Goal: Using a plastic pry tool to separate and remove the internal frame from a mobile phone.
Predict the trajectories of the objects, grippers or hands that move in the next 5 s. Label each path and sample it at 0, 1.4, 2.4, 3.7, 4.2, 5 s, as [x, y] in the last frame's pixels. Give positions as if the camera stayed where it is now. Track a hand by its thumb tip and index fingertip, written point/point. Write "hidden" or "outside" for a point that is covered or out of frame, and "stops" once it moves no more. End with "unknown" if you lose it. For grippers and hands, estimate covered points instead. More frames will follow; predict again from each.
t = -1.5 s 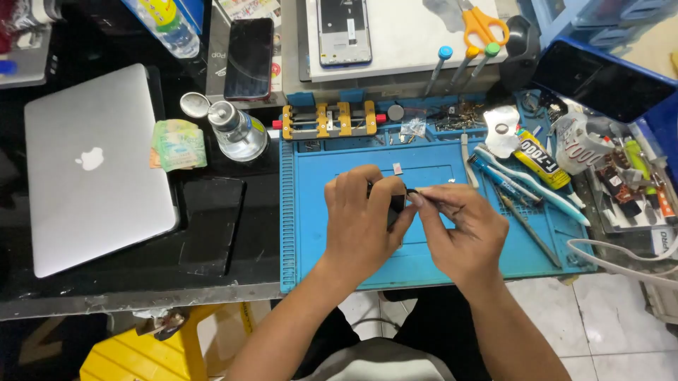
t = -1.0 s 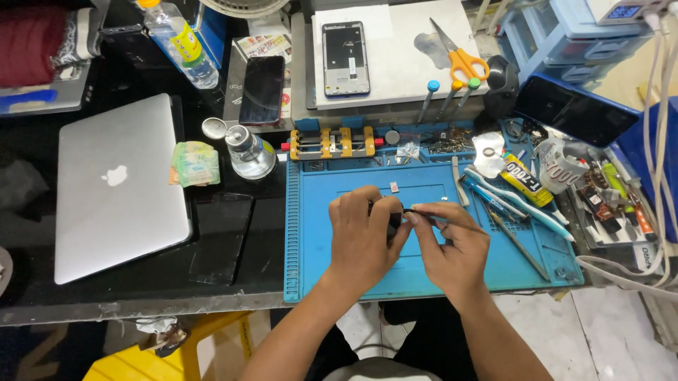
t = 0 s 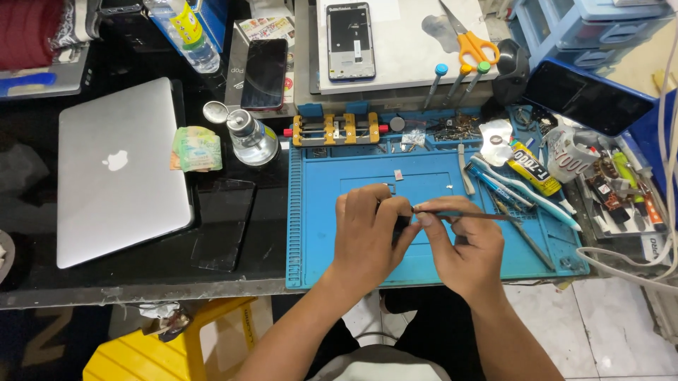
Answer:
gold smartphone with black screen: [398, 220] [401, 225] [382, 226] [374, 230] stops
left hand: [415, 221]/[405, 213] [410, 217]/[410, 216] [398, 235]/[353, 197] [414, 241]/[380, 188] [415, 234]/[379, 184] [413, 235]/[376, 189]
right hand: [427, 212]/[426, 210] [430, 223]/[427, 218] [427, 215]/[424, 212] [430, 240]/[425, 232] [431, 233]/[424, 228] [431, 225]/[431, 213]

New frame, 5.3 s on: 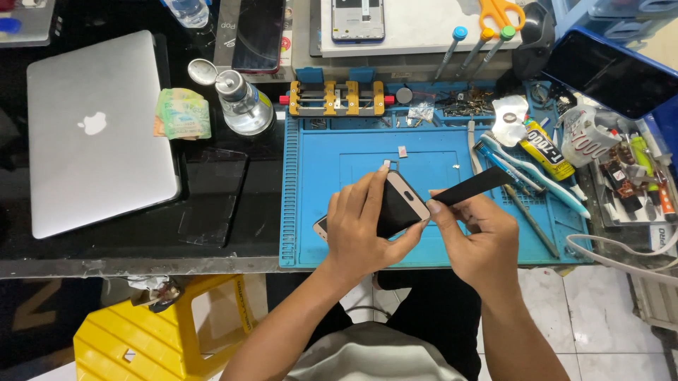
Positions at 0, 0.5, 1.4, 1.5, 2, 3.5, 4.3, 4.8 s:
flat black plastic pry tool: [470, 188] [468, 182] [464, 173] [465, 173] [462, 170] [453, 178] [453, 171] [458, 180]
left hand: [421, 218]/[387, 166] [422, 219]/[391, 168] [426, 223]/[401, 172] [426, 223]/[402, 171] [426, 222]/[402, 171] [415, 235]/[422, 186] [415, 237]/[425, 191] [406, 248]/[413, 188]
right hand: [436, 205]/[435, 193] [431, 196]/[431, 188] [429, 186]/[429, 180] [430, 185]/[431, 180] [429, 180]/[427, 179] [431, 189]/[430, 189] [431, 192]/[430, 190] [438, 195]/[432, 190]

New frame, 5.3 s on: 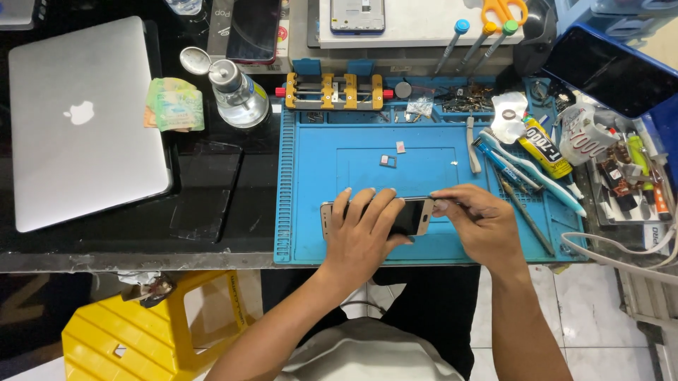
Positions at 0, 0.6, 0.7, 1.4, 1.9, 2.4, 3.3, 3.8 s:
flat black plastic pry tool: [460, 197] [462, 196] [465, 195] [465, 183] [476, 187] [481, 190] [468, 205] [464, 204]
left hand: [404, 241]/[401, 198] [407, 238]/[398, 197] [409, 237]/[397, 199] [402, 237]/[395, 198] [400, 241]/[396, 204] [403, 243]/[398, 215] [408, 232]/[383, 213] [406, 231]/[382, 217]
right hand: [441, 201]/[436, 194] [439, 203]/[436, 200] [440, 202]/[436, 200] [442, 204]/[437, 196] [449, 204]/[448, 193] [452, 210]/[451, 201] [438, 210]/[435, 208] [439, 210]/[433, 209]

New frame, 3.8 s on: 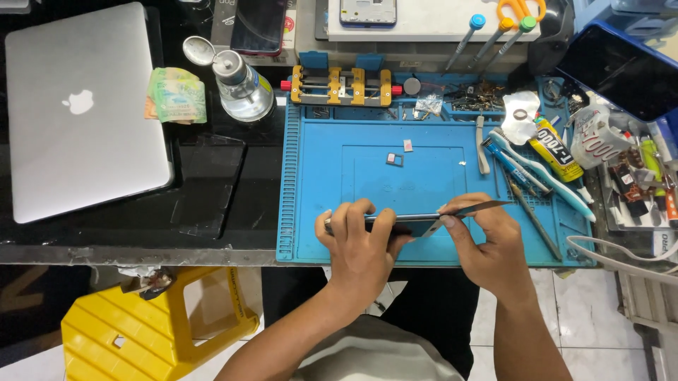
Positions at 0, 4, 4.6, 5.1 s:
flat black plastic pry tool: [475, 208] [439, 200] stops
left hand: [413, 233]/[389, 218] [413, 234]/[364, 201] stops

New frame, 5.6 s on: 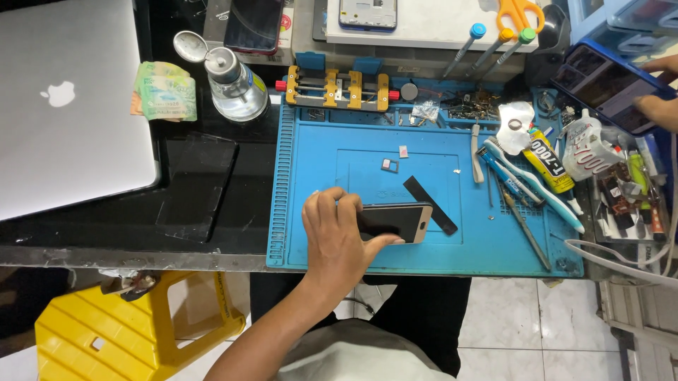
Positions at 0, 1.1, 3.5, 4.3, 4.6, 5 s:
gold smartphone with black screen: [378, 223] [378, 224] [377, 230] [369, 236] stops
left hand: [402, 239]/[355, 206] [401, 239]/[354, 207] [397, 243]/[358, 224] [391, 243]/[356, 233] [386, 246]/[355, 238] [378, 248]/[344, 239]
right hand: [640, 98]/[639, 68] [643, 116]/[630, 69] unknown

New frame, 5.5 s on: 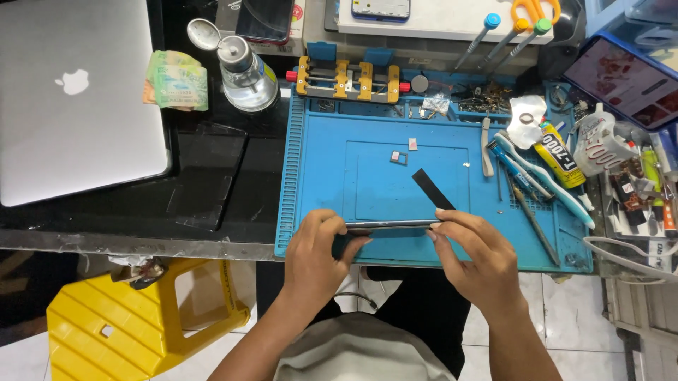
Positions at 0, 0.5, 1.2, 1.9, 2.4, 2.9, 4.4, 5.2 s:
gold smartphone with black screen: [382, 226] [384, 230] [383, 229] [382, 230] [384, 224] [382, 215] [363, 183] [383, 212]
left hand: [367, 241]/[343, 232] [365, 238]/[338, 232] [364, 238]/[335, 235] [360, 239]/[322, 241] [364, 237]/[352, 222] [379, 240]/[368, 190] [392, 218]/[370, 150] [401, 211]/[365, 198]
right hand: [433, 226]/[430, 227] [433, 228]/[433, 231] [434, 227]/[434, 231] [431, 230]/[435, 232] [431, 230]/[433, 229] [435, 222]/[447, 196] [434, 211]/[446, 198] [407, 217]/[411, 219]

